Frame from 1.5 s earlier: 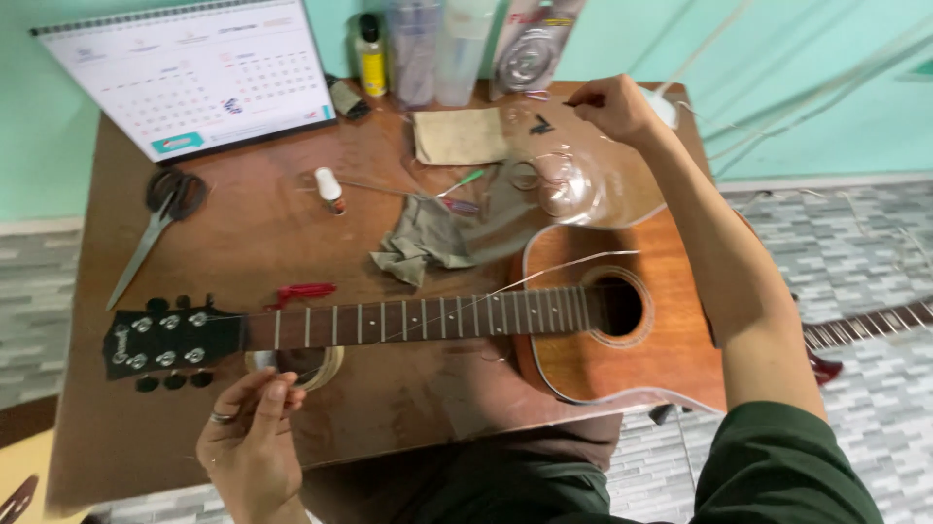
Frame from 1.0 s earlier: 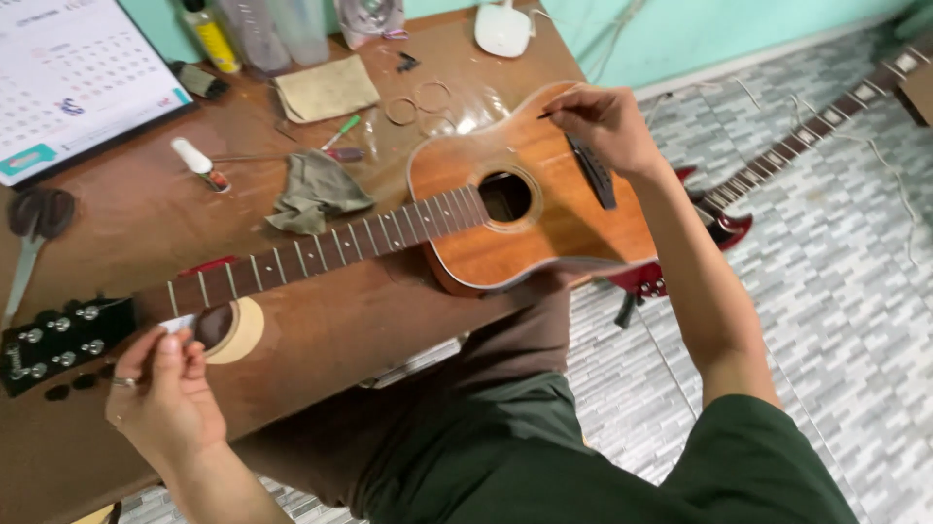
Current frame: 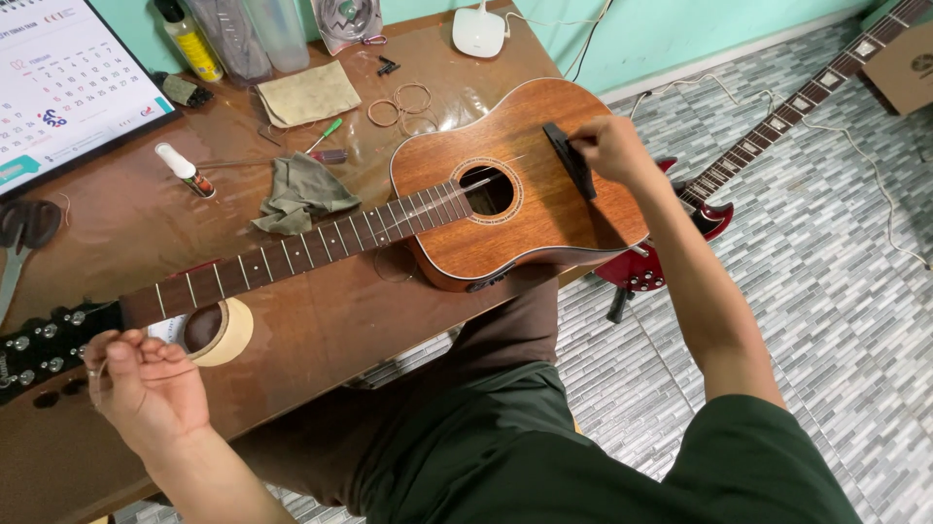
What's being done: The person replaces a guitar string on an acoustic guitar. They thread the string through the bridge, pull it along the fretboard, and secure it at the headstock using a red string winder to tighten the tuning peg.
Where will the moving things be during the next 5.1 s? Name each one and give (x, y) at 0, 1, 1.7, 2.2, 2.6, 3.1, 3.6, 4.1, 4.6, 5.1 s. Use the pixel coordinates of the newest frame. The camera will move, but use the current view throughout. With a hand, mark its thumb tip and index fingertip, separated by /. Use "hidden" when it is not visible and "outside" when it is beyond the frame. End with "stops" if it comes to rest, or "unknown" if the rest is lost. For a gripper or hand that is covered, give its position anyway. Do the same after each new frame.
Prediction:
thin metal guitar string: (364, 231) (330, 236) (333, 239) (328, 240) (323, 243) (311, 270) (291, 315) (335, 285) (308, 253) (303, 253)
left hand: (122, 348)/(112, 341) (24, 337)/(38, 331) (35, 342)/(54, 334) (46, 357)/(59, 345) (35, 365)/(41, 355) (27, 366)/(18, 356) (144, 405)/(130, 397) (40, 391)/(40, 378) (2, 359)/outside (19, 350)/(22, 346)
right hand: (576, 144)/(567, 141) (577, 146)/(578, 147) (569, 142)/(575, 144) (587, 139)/(576, 145) (576, 159)/(572, 143) (520, 150)/(528, 131) (212, 382)/(187, 362) (242, 343)/(257, 341) (19, 366)/(33, 353) (47, 358)/(38, 354)

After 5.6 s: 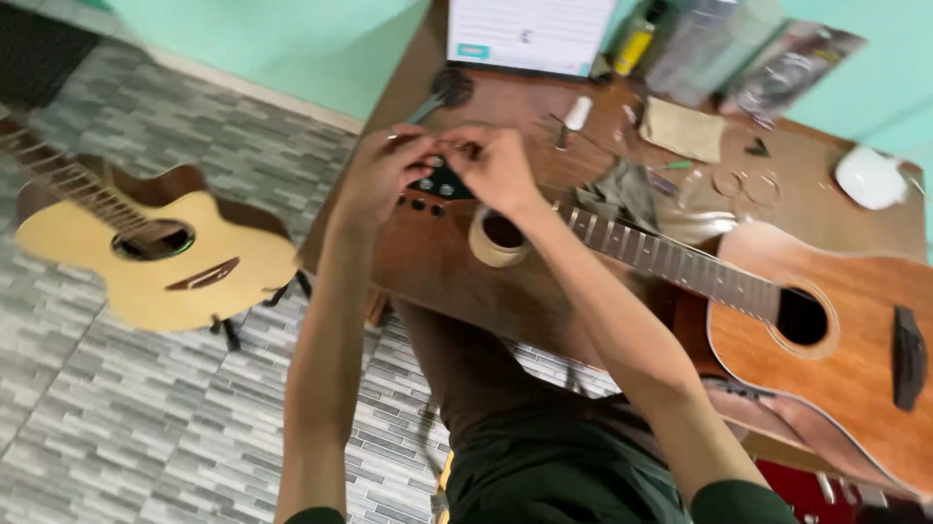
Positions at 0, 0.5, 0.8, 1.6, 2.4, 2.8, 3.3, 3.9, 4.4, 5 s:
thin metal guitar string: (653, 247) (640, 241) (634, 237) (634, 241) (638, 240) (650, 243) (646, 241) (555, 205) stops
left hand: (429, 141)/(431, 136) (437, 124)/(437, 117) (427, 134)/(429, 139) (423, 166)/(425, 156) (439, 154)/(439, 159) (430, 160)/(433, 151) (434, 160)/(439, 154) (433, 160)/(439, 155) (436, 159)/(437, 158) (436, 155)/(430, 155)
right hand: (442, 152)/(433, 140) (442, 146)/(433, 140) (433, 133)/(429, 125) (442, 152)/(440, 152) (442, 158)/(438, 153) (448, 152)/(445, 153) (447, 154)/(442, 153) (453, 158)/(447, 156) (470, 150)/(474, 160) (447, 167)/(436, 162)

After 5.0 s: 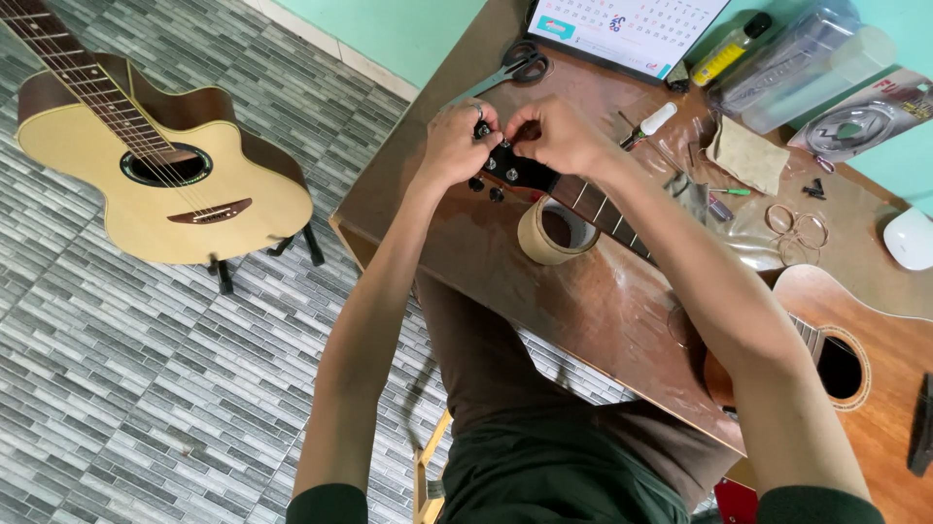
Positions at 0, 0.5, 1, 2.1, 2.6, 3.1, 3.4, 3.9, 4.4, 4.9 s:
thin metal guitar string: (620, 214) (737, 281) (708, 266) (729, 277) (727, 276) (656, 242) (646, 244) (702, 271) (700, 253) (705, 266)
left hand: (500, 135)/(494, 134) (500, 135)/(497, 130) (497, 133)/(493, 127) (492, 132)/(491, 131) (495, 131)/(493, 132) (485, 128)/(482, 124) (477, 122)/(477, 121) (498, 128)/(489, 126) stops
right hand: (514, 152)/(503, 144) (519, 155)/(514, 143) (523, 147)/(521, 143) (598, 191)/(595, 192) (598, 188)/(601, 185) (673, 282)/(676, 254) (883, 404)/(908, 399) (786, 268)/(794, 254) (577, 163)/(588, 164) (719, 190)/(713, 185)

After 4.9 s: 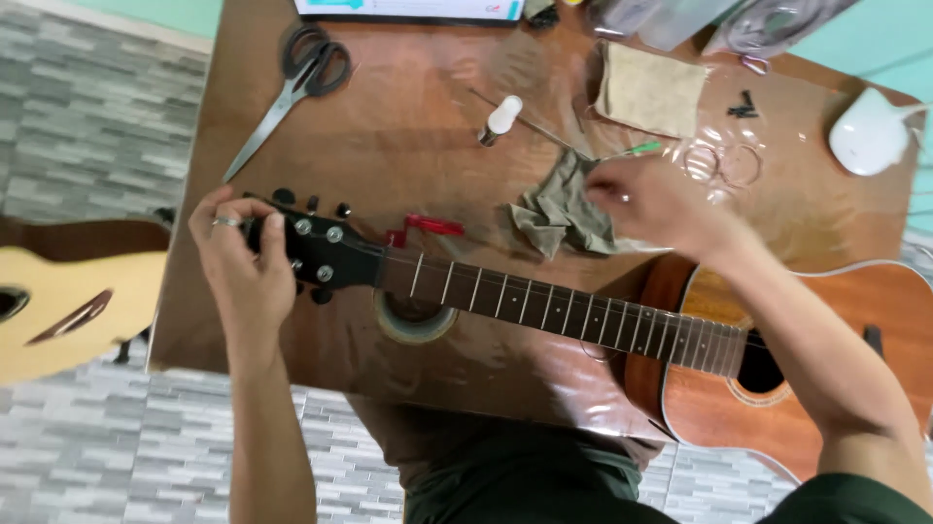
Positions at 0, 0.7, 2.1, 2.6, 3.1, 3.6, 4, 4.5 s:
thin metal guitar string: (583, 309) (550, 308) (529, 315) (537, 320) stops
red string winder: (426, 227) (326, 192) (290, 181) (306, 194) (329, 196) (298, 177) (311, 178) (337, 200)
left hand: (273, 217)/(263, 217) (279, 216)/(278, 216) (266, 216)/(272, 217) (275, 215)/(281, 212) (276, 215)/(284, 212) (277, 218)/(289, 211) (316, 252)/(300, 225) (320, 251)/(307, 236)
right hand: (588, 199)/(583, 188) (336, 175)/(314, 180) (267, 152)/(284, 158) (288, 161)/(315, 164) (328, 182)/(345, 179) (280, 158)/(295, 156) (287, 152)/(296, 140) (343, 187)/(358, 179)

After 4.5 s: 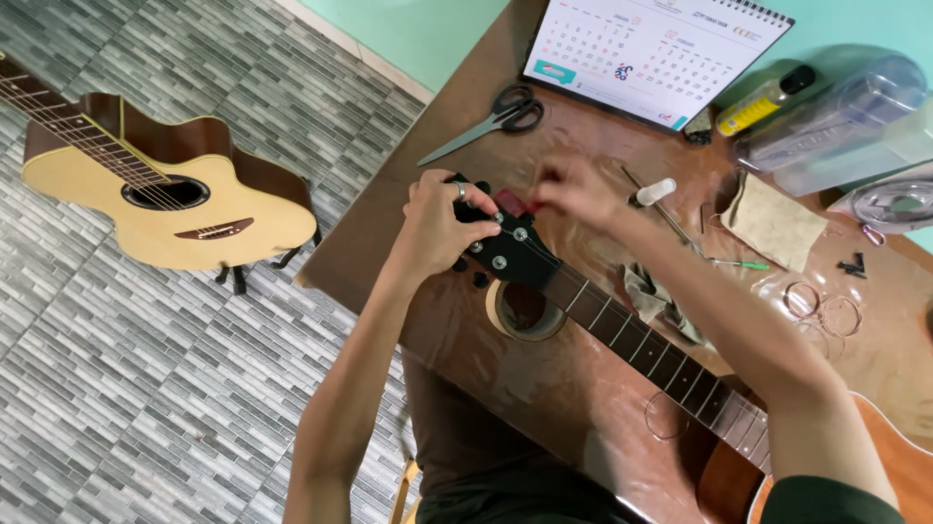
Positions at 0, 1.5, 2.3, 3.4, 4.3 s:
right hand: (525, 195)/(537, 194) (530, 185)/(539, 183) (515, 161)/(525, 160) (540, 183)/(548, 179) (496, 178)/(504, 176)

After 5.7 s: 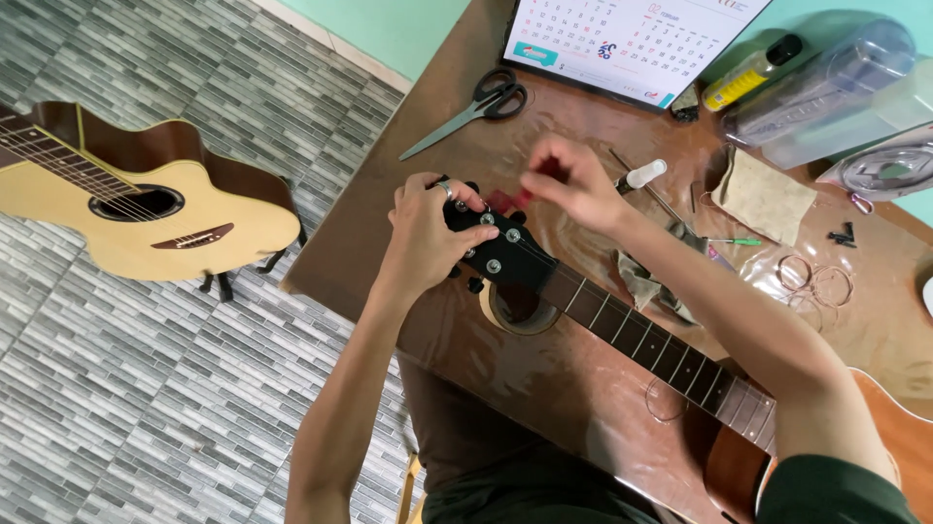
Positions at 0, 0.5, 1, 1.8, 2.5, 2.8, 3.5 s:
thin metal guitar string: (656, 342) (656, 341) (657, 337) (657, 341) (671, 348) (676, 351) (703, 369)
red string winder: (516, 199) (492, 178) (503, 193) (514, 197) (556, 240) (570, 243) (570, 243)
left hand: (494, 234)/(478, 213) (493, 237)/(472, 217) (493, 233)/(470, 215) (490, 234)/(468, 216) (498, 236)/(467, 216) (452, 209)/(424, 202) (424, 325)/(424, 319)
right hand: (519, 177)/(526, 177) (485, 155)/(493, 153) (492, 178)/(498, 177) (520, 182)/(524, 172) (574, 242)/(580, 238) (690, 360)/(688, 341) (705, 408)/(733, 364)

